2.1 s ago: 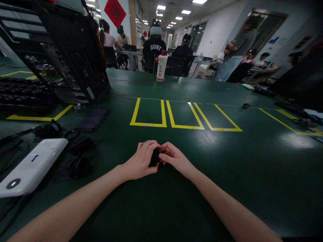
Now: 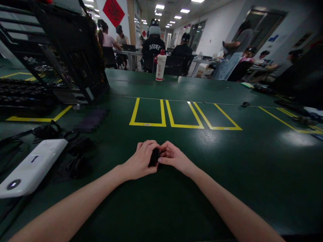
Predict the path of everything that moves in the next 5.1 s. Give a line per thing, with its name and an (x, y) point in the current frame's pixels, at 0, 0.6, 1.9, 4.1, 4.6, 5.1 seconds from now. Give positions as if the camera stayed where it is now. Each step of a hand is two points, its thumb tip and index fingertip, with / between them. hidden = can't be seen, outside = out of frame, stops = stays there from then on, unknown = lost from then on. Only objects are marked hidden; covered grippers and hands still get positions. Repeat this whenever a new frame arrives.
small black strapped device: (154, 157) (155, 157) (154, 157) (66, 116) stops
small black strapped device: (81, 146) (81, 146) (81, 146) (81, 146) (90, 144) (151, 156)
left hand: (156, 165)/(161, 148) (156, 165)/(161, 148) (156, 166)/(160, 149) (61, 130)/(67, 123) (91, 145)/(94, 139) (159, 156)/(159, 141)
right hand: (160, 160)/(160, 152) (160, 160)/(159, 152) (159, 163)/(156, 150) (155, 157)/(154, 156) (156, 158)/(155, 157) (157, 158)/(156, 154)

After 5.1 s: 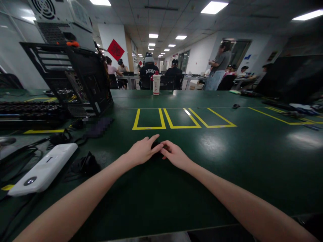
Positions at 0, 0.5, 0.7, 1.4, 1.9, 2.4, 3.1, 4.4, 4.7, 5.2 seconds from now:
left hand: (161, 145)/(160, 135) (161, 158)/(160, 138) (162, 158)/(162, 139) (160, 157)/(162, 141) (160, 159)/(161, 140) (163, 161)/(162, 142) (161, 160)/(162, 142) (162, 161)/(162, 143) (161, 159)/(162, 141) (161, 160)/(160, 137)

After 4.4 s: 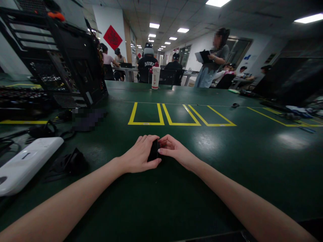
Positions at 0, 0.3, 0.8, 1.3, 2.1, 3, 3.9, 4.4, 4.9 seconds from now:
left hand: (160, 161)/(161, 140) (159, 159)/(161, 138) (159, 159)/(159, 134) (159, 161)/(160, 140) (159, 160)/(160, 137) (159, 160)/(160, 139) (155, 156)/(160, 137) stops

